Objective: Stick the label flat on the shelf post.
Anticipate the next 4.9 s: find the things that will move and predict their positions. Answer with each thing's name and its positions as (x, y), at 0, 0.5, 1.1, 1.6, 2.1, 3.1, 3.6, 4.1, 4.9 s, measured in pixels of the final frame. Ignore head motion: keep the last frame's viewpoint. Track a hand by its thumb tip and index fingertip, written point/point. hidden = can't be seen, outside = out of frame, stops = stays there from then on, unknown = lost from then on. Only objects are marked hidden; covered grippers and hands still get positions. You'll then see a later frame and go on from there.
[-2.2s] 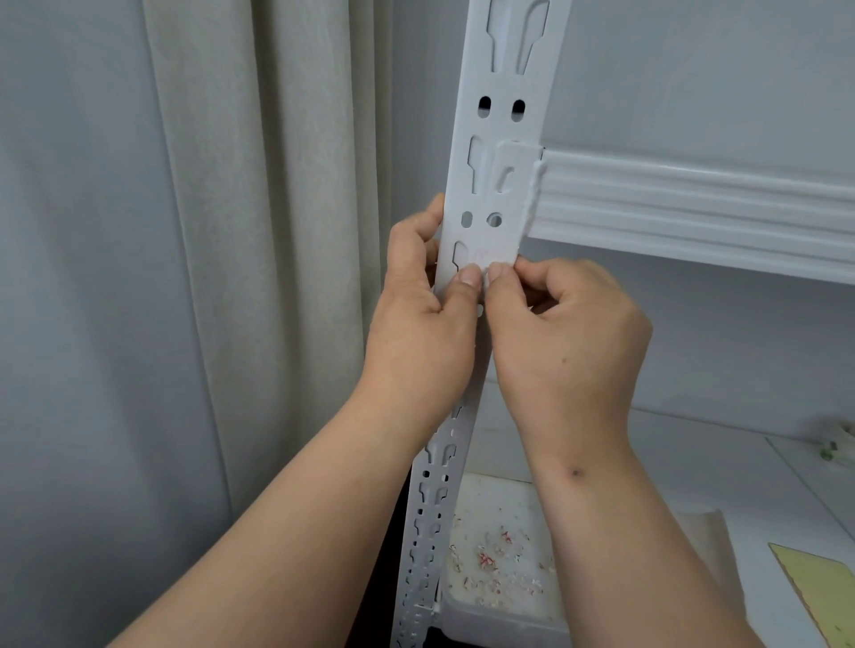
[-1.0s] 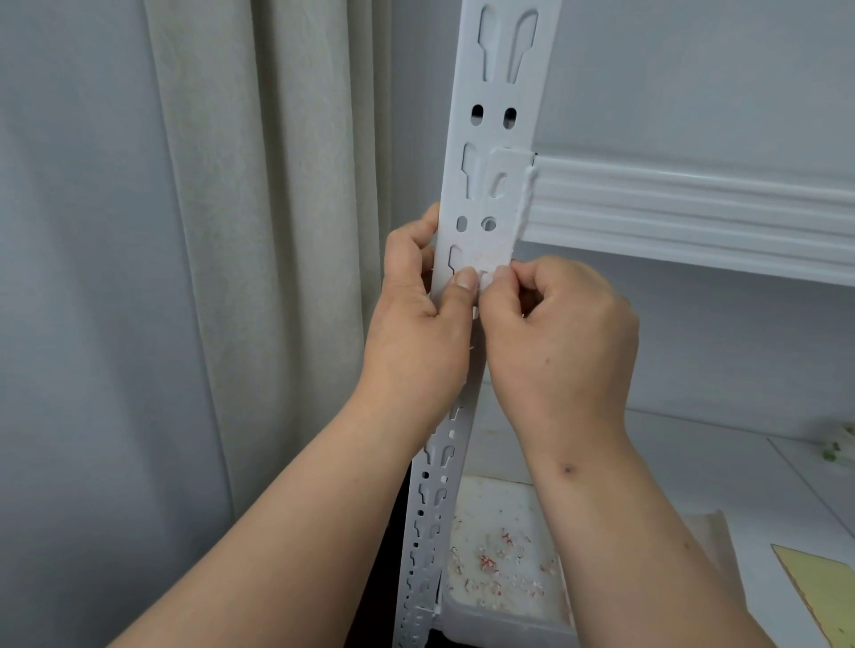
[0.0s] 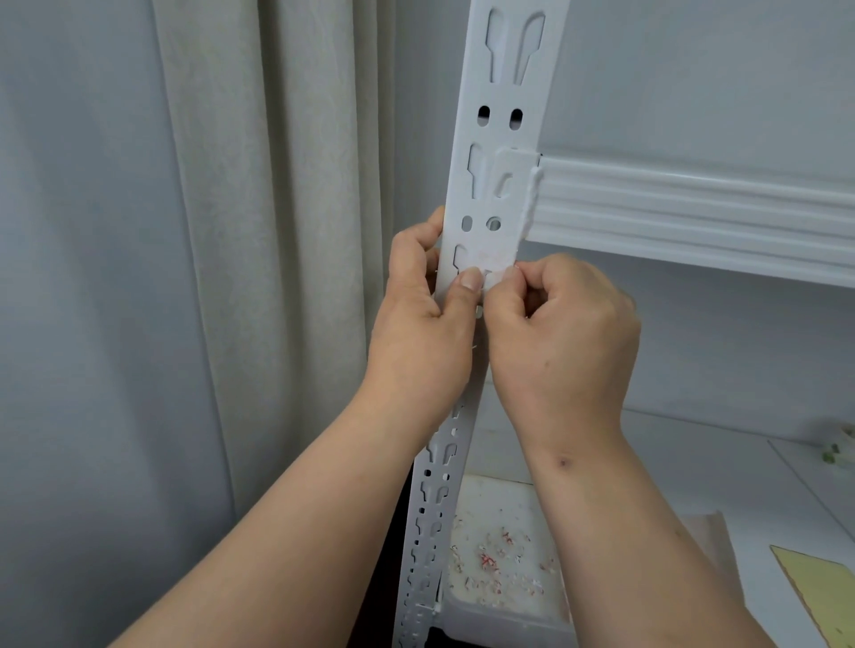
left hand: (473, 274)/(462, 215) (471, 271)/(462, 214) (450, 358)/(435, 324) (509, 465)/(531, 449) (530, 498)/(547, 487) (539, 499)/(549, 490) (542, 498)/(547, 498) (538, 509)/(532, 500) (527, 500)/(531, 484)
right hand: (518, 269)/(512, 301) (532, 272)/(513, 290) (544, 348)/(531, 318) (544, 444)/(522, 425) (544, 491)/(521, 465) (541, 496)/(546, 481) (539, 494)/(539, 489) (541, 503)/(541, 492) (561, 505)/(555, 496)

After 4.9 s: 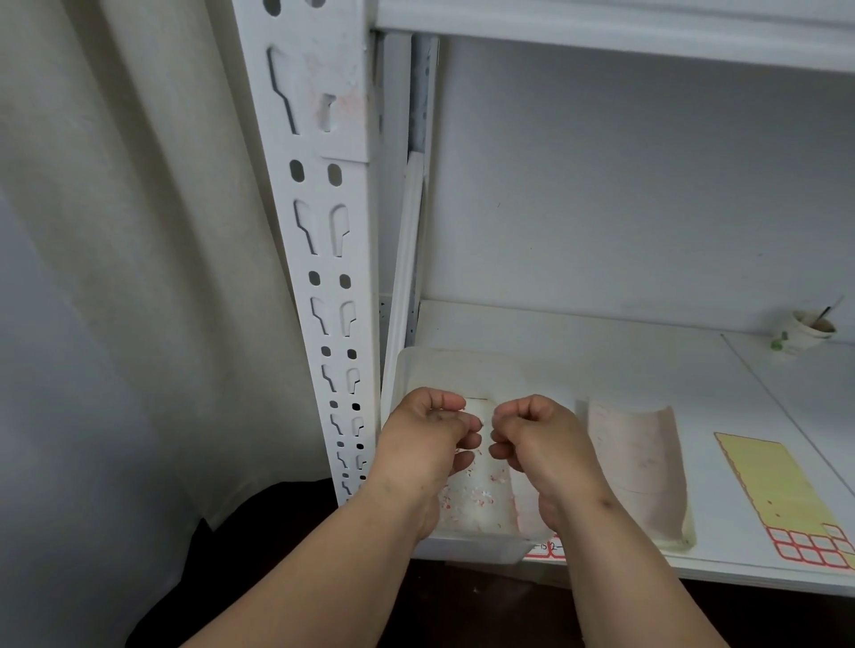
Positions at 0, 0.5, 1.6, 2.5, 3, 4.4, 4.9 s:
left hand: (462, 420)/(466, 402) (461, 418)/(467, 409) (472, 429)/(473, 410) (462, 413)/(469, 427) (463, 434)/(478, 431) (431, 348)/(438, 371) (300, 136)/(212, 48)
right hand: (499, 421)/(493, 412) (478, 422)/(480, 416) (501, 422)/(489, 412) (487, 412)/(480, 422) (523, 433)/(505, 432) (461, 359)/(467, 385) (365, 101)/(385, 81)

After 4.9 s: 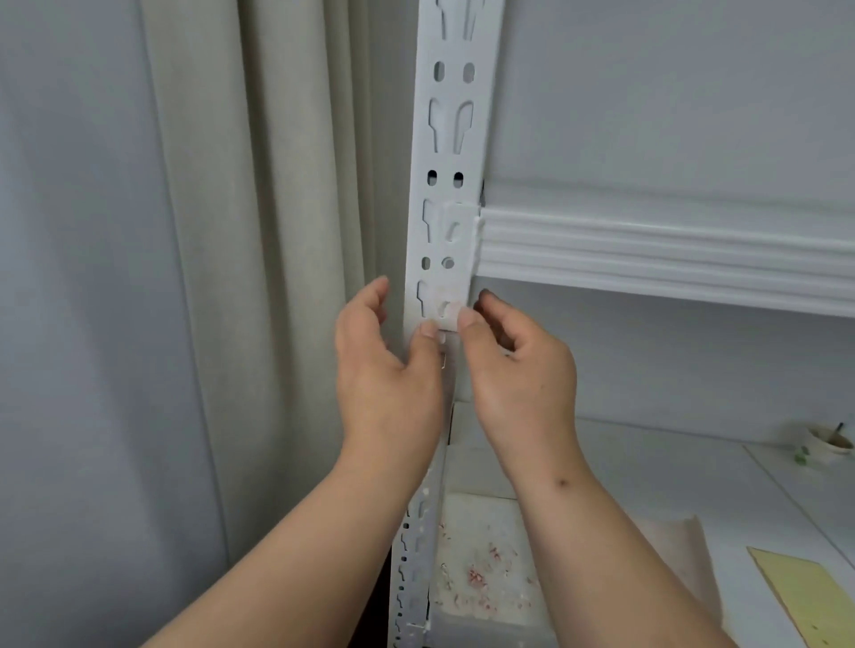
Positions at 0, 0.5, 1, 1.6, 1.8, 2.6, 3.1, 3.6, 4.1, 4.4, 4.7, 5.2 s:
left hand: (427, 319)/(385, 276) (431, 300)/(448, 265) (434, 303)/(447, 265) (434, 302)/(448, 266) (434, 302)/(448, 267) (434, 300)/(448, 267) (435, 301)/(449, 268) (435, 300)/(448, 265) (433, 299)/(440, 262) (434, 299)/(439, 261) (433, 300)/(441, 264) (433, 302)/(445, 268)
right hand: (465, 306)/(470, 288) (461, 302)/(436, 320) (466, 299)/(440, 309) (461, 296)/(441, 328) (462, 304)/(446, 295) (457, 298)/(450, 295) (460, 296)/(450, 352) (464, 281)/(465, 342) (460, 283)/(437, 322) (465, 284)/(449, 333) (463, 284)/(450, 327) (466, 294)/(456, 316)

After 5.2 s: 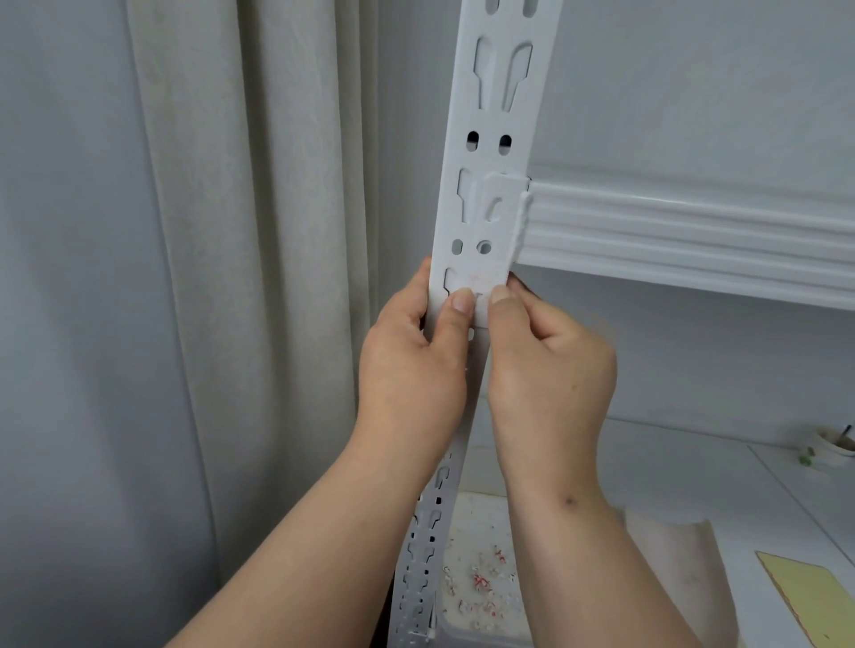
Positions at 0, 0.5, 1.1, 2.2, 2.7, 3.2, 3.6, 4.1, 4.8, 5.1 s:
left hand: (462, 294)/(476, 254) (463, 290)/(471, 254) (462, 290)/(470, 254) (476, 295)/(480, 256) (476, 281)/(484, 264) (478, 274)/(495, 266) (472, 281)/(483, 258) (473, 281)/(487, 263) (473, 282)/(483, 261) (478, 278)/(492, 270)
right hand: (503, 285)/(493, 311) (505, 259)/(492, 325) (498, 286)/(463, 295) (500, 293)/(482, 270) (499, 281)/(492, 338) (497, 271)/(481, 317) (499, 284)/(486, 334) (498, 276)/(485, 335) (499, 290)/(492, 341) (496, 273)/(498, 349)

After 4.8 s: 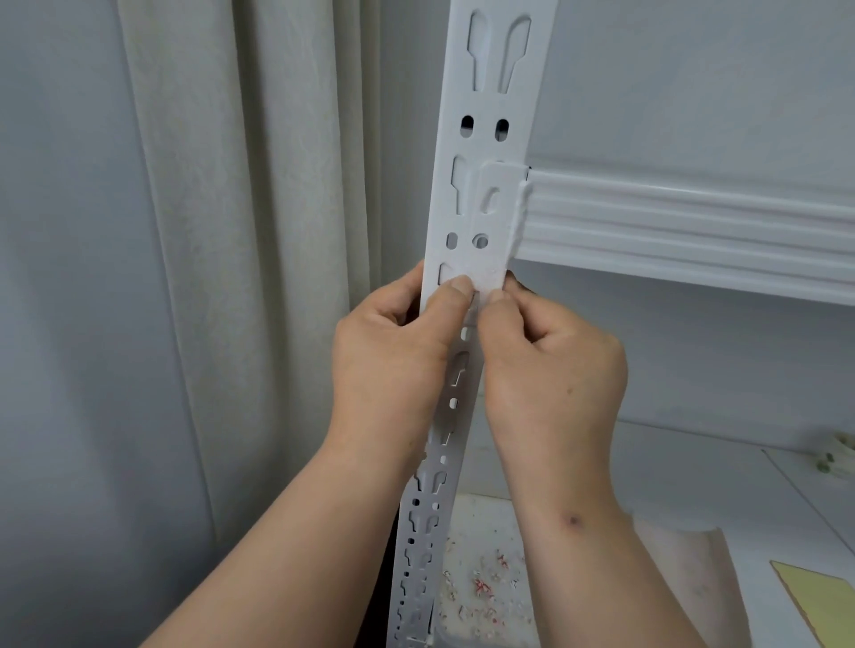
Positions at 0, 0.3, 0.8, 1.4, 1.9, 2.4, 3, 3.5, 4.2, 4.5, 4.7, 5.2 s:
left hand: (470, 278)/(480, 256) (474, 274)/(489, 265) (468, 285)/(480, 262) (469, 271)/(481, 261) (470, 273)/(483, 266) (492, 268)/(477, 270) (488, 291)/(496, 277) (477, 286)/(494, 271) (474, 279)/(488, 269) (473, 288)/(490, 261) (472, 287)/(485, 271) (462, 288)/(474, 265)
right hand: (498, 286)/(489, 341) (494, 269)/(495, 350) (501, 300)/(483, 333) (492, 264)/(478, 341) (498, 268)/(498, 355) (490, 302)/(465, 288) (487, 325)/(479, 273) (493, 326)/(479, 273) (500, 290)/(482, 281) (500, 284)/(485, 276) (501, 286)/(475, 283) (499, 310)/(480, 275)

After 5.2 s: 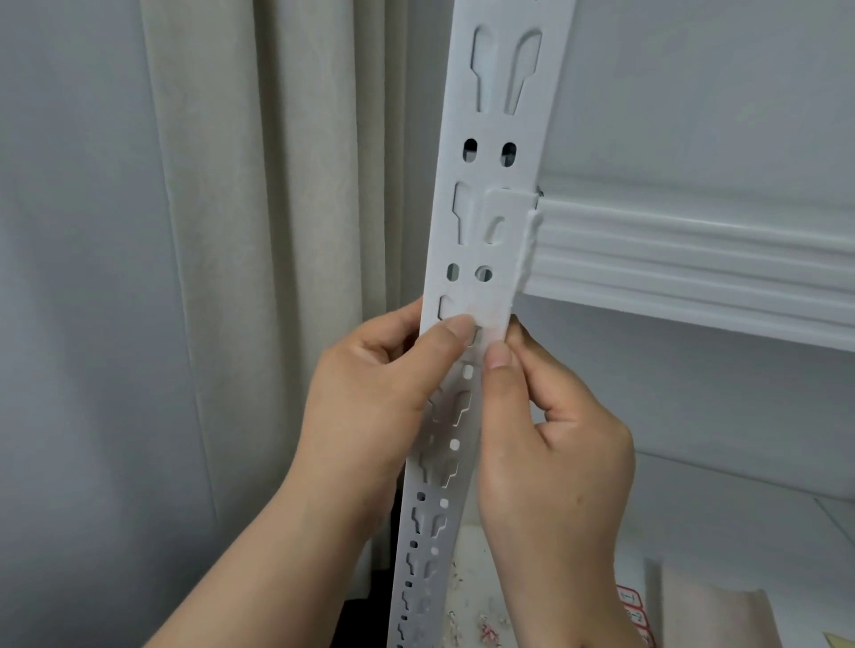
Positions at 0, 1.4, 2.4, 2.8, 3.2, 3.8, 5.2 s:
left hand: (464, 322)/(480, 297) (468, 322)/(476, 296) (468, 322)/(478, 302) (465, 322)/(476, 301) (466, 320)/(476, 304) (466, 324)/(479, 303) (532, 548)/(507, 546)
right hand: (503, 350)/(482, 310) (502, 312)/(490, 387) (501, 316)/(485, 396) (500, 313)/(495, 397) (507, 320)/(511, 412) (507, 343)/(473, 345) (512, 530)/(527, 572)

